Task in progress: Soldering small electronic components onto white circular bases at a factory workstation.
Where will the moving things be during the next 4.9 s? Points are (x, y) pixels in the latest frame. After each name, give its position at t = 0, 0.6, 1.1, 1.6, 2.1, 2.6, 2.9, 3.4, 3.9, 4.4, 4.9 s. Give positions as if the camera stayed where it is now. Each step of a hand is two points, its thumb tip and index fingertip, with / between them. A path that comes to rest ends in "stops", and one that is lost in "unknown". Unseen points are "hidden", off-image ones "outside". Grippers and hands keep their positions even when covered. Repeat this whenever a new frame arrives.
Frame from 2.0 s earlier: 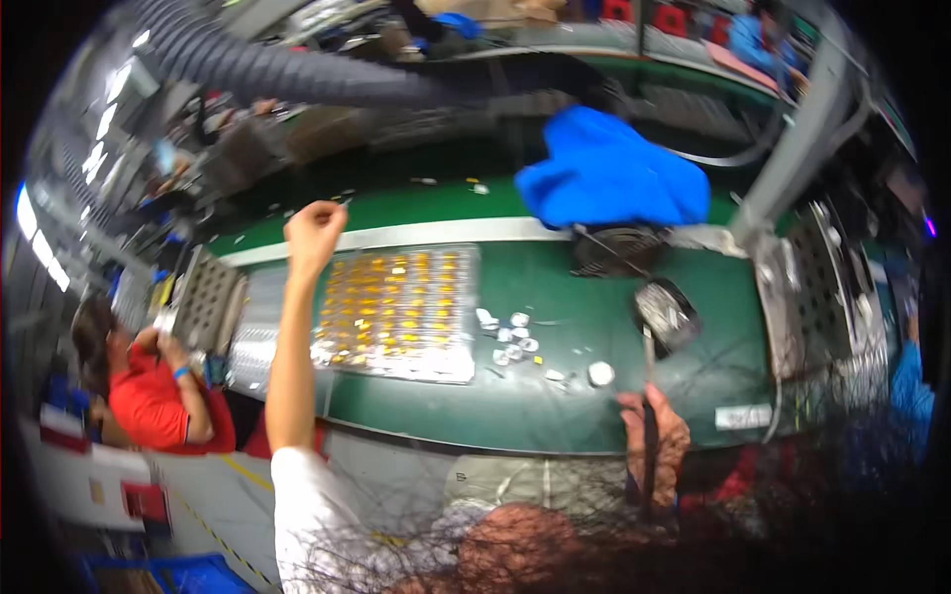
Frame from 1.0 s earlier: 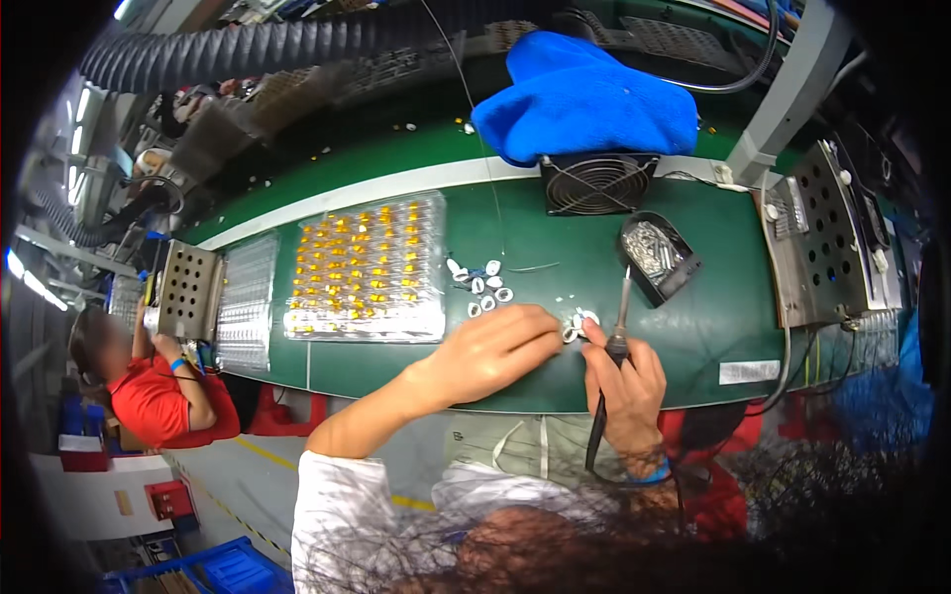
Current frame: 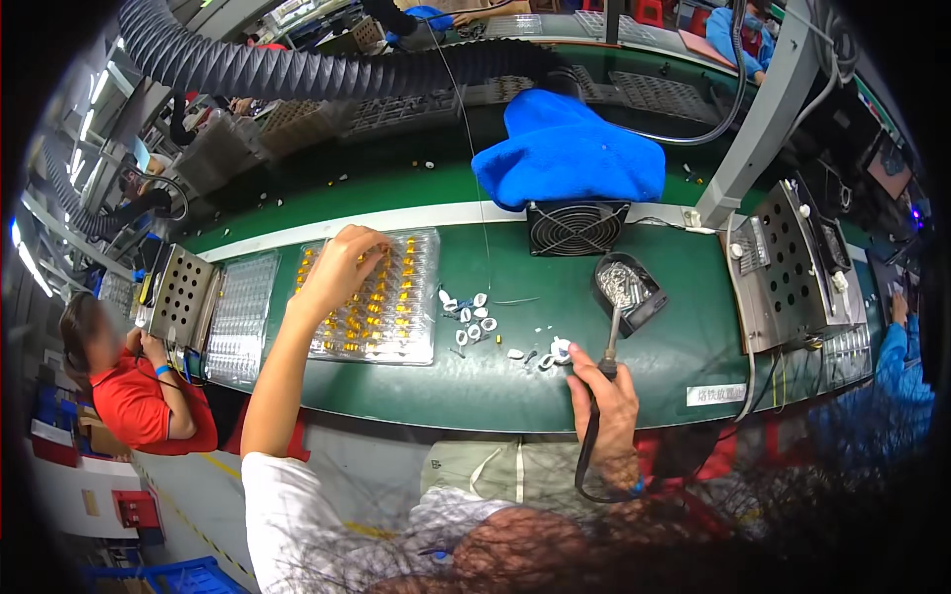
soldering iron: (606, 374) (612, 373) (613, 390) (607, 418) (596, 419) (596, 417) (599, 418) (616, 415) (603, 417) stops
small yellow component: hidden (389, 241) (527, 296) (555, 342) stops
left hand: (378, 253)/(384, 242) (379, 248)/(386, 230) (520, 308)/(529, 281) (551, 344)/(562, 331) (550, 348)/(561, 332) (551, 348)/(561, 333) (549, 348)/(560, 333) (554, 351)/(566, 339) (547, 349)/(571, 315) (546, 351)/(573, 312) unknown
right hand: (572, 380)/(575, 362) (579, 376)/(582, 364) (584, 406)/(602, 373) (590, 420)/(619, 400) (582, 422)/(602, 401) (581, 422)/(601, 401) (582, 424)/(604, 403) (597, 424)/(625, 398) (585, 426)/(608, 403) stops

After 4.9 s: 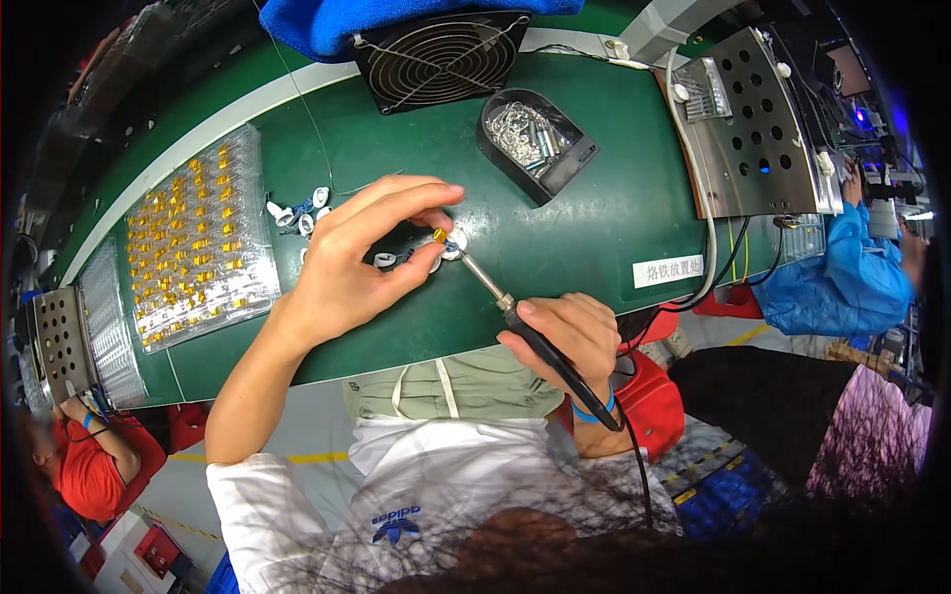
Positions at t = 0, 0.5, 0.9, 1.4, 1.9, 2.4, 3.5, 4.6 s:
soldering iron: (519, 324) (583, 263) (550, 249) (530, 262) (541, 268) (531, 269) (518, 261) (514, 325)
white round base with blue circuit board: (451, 241) (454, 240) (242, 112) (264, 47) (264, 47) (264, 47) hidden hidden
small yellow component: (440, 235) (442, 237) (336, 141) (249, 69) (249, 69) hidden hidden hidden
white round base with blue circuit board: hidden hidden hidden hidden (190, 95) (446, 236) (449, 235) (451, 244)
right hand: (498, 336)/(523, 304) (544, 276)/(574, 237) (514, 264)/(536, 221) (498, 267)/(512, 230) (505, 275)/(525, 239) (489, 269)/(495, 263) (481, 271)/(478, 255) (494, 328)/(521, 303)

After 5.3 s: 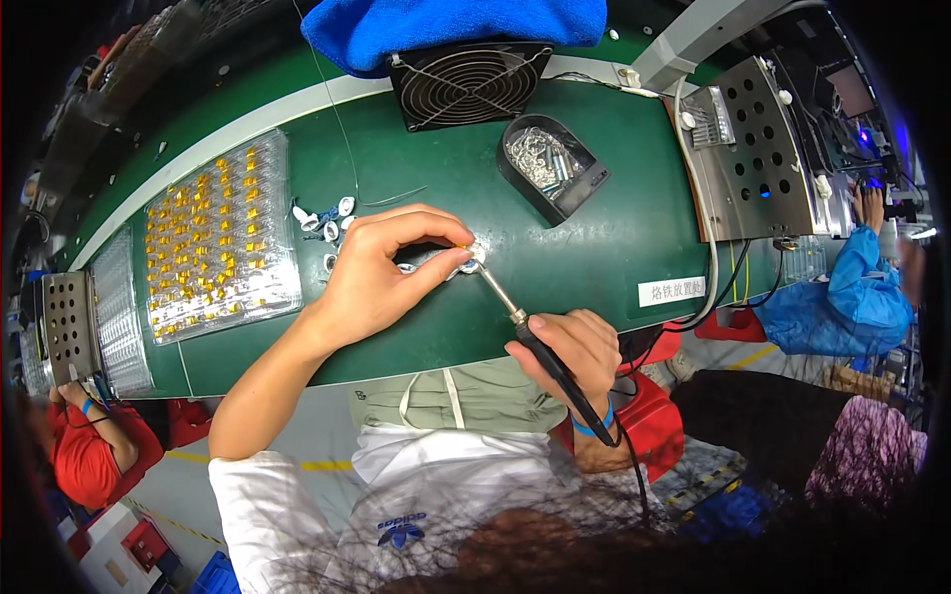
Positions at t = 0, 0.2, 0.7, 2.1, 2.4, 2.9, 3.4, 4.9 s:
soldering iron: (529, 337) (540, 337) (534, 337) (588, 307) (587, 241) (553, 270) (575, 280) (524, 280)
white round base with blue circuit board: (471, 260) (471, 260) (471, 262) (459, 276) (307, 234) (177, 45) (177, 45) hidden
small yellow component: (462, 247) (470, 246) (467, 249) (431, 277) (310, 184) (166, 74) (166, 74) hidden
white round base with blue circuit board: hidden hidden hidden hidden (149, 146) (207, 122) (261, 100) (466, 262)
left hand: (456, 258)/(461, 244) (456, 260)/(464, 243) (453, 262)/(469, 242) (455, 264)/(470, 245) (321, 184)/(328, 163) (209, 127)/(193, 128) (253, 108)/(261, 91) (215, 169)/(221, 145)
right hand: (508, 343)/(533, 319) (515, 346)/(546, 319) (511, 348)/(538, 319) (553, 313)/(575, 282) (563, 254)/(574, 214) (514, 283)/(537, 248) (528, 290)/(548, 254) (483, 294)/(491, 279)

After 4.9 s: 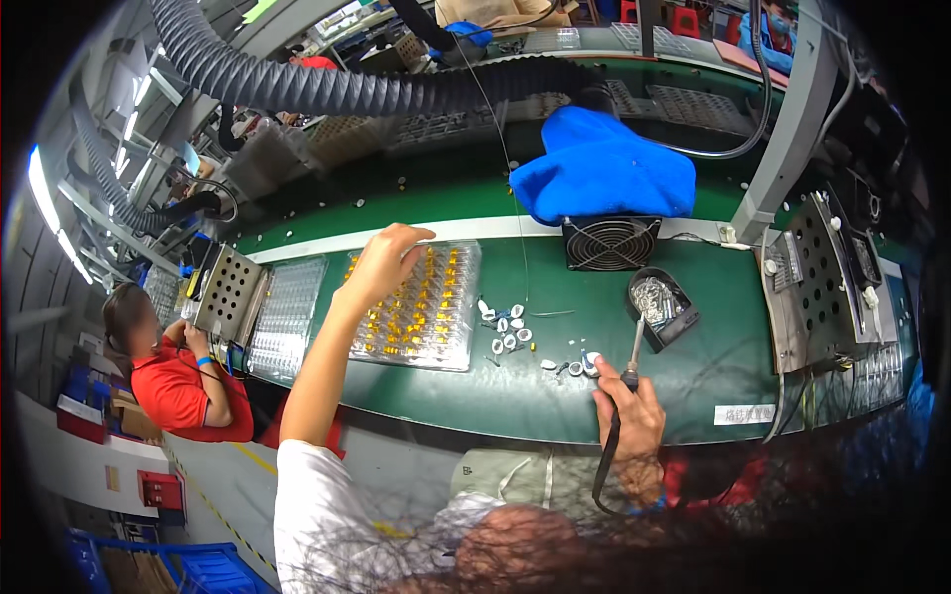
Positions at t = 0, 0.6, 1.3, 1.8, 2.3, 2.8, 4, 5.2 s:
soldering iron: (627, 386) (635, 393) (624, 428) (617, 430) (625, 434) (620, 433) (620, 430) (663, 386)
white round base with blue circuit board: (590, 362) (591, 362) (593, 365) (593, 365) (593, 365) (590, 366) (584, 359) (495, 200)
small yellow component: hidden (509, 283) (592, 344) (587, 343) (586, 341) (589, 343) (580, 341) (481, 205)
left hand: (422, 250)/(430, 234) (486, 285)/(494, 269) (579, 359)/(588, 352) (580, 361)/(589, 354) (579, 364)/(591, 352) (577, 367)/(597, 337) (571, 365)/(591, 340) (448, 194)/(454, 180)
right hand: (596, 393)/(604, 379) (602, 401)/(615, 369) (607, 433)/(635, 414) (601, 438)/(626, 419) (605, 440)/(635, 419) (604, 440)/(629, 420) (605, 439)/(633, 415) (639, 396)/(658, 370)

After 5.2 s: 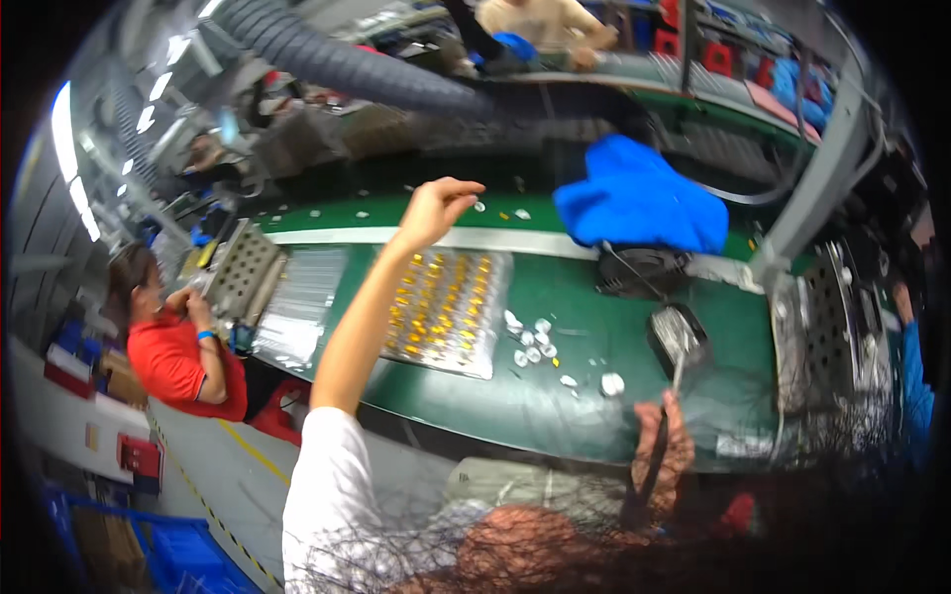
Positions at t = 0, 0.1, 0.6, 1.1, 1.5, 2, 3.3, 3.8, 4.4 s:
soldering iron: (669, 407) (657, 408) (646, 412) (622, 408) (632, 411) (649, 431) (617, 448) (633, 444) (642, 447)
white round base with blue circuit board: (478, 205) (507, 263) (601, 383) (599, 380) (601, 381) (600, 380) stops
small yellow component: hidden hidden hidden hidden (438, 323) (575, 352) (596, 374) hidden hidden
left hand: (472, 202)/(478, 190) (499, 251)/(506, 228) (591, 376)/(602, 361) (489, 316)/(500, 300) (426, 332)/(436, 316) (559, 356)/(573, 346) (582, 378)/(594, 371) stops
right hand: (644, 416)/(665, 391) (637, 418)/(658, 389) (616, 412)/(629, 396) (596, 418)/(602, 398) (597, 416)/(611, 400) (619, 444)/(645, 412) (601, 454)/(623, 434) (611, 459)/(637, 433) (616, 453)/(643, 430)

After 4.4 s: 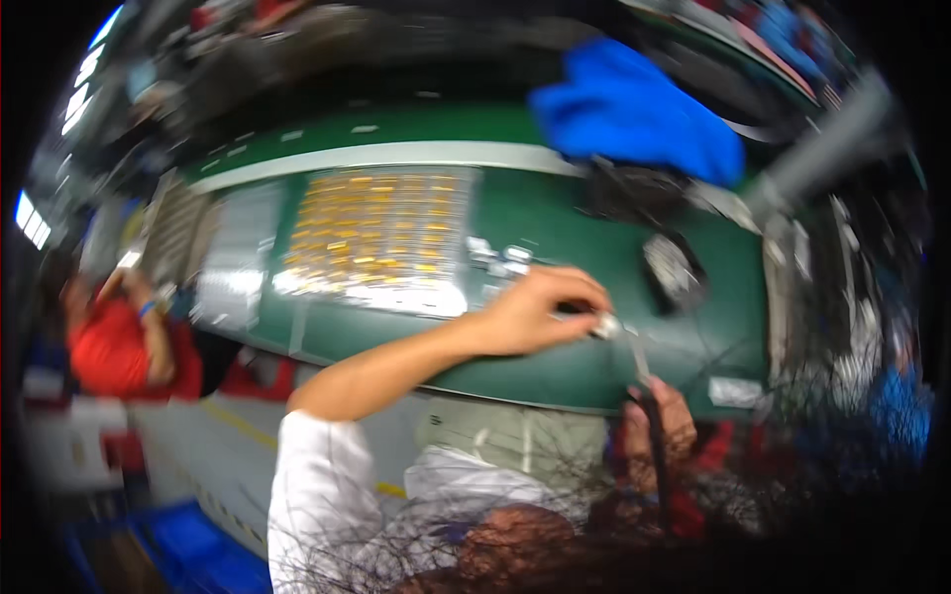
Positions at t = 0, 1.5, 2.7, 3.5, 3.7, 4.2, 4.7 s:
soldering iron: (649, 401) (616, 402) (654, 354) (654, 358) (658, 356) (643, 360) (639, 356)
white round base with blue circuit board: (605, 325) (610, 327) hidden (488, 107) stops
small yellow component: hidden (609, 316) (507, 114) stops
white round base with blue circuit board: hidden hidden hidden (445, 142) (465, 138) (596, 322) (600, 324)
left hand: (591, 323)/(600, 312) (581, 327)/(592, 313) (450, 121)/(443, 108) (434, 133)/(442, 122) (459, 134)/(465, 125) (581, 309)/(591, 300) (427, 207)/(434, 191)
right hand: (622, 406)/(652, 382) (595, 407)/(627, 386) (624, 352)/(647, 326) (626, 354)/(648, 331) (636, 355)/(660, 330) (615, 356)/(624, 342) (605, 355)/(609, 343)

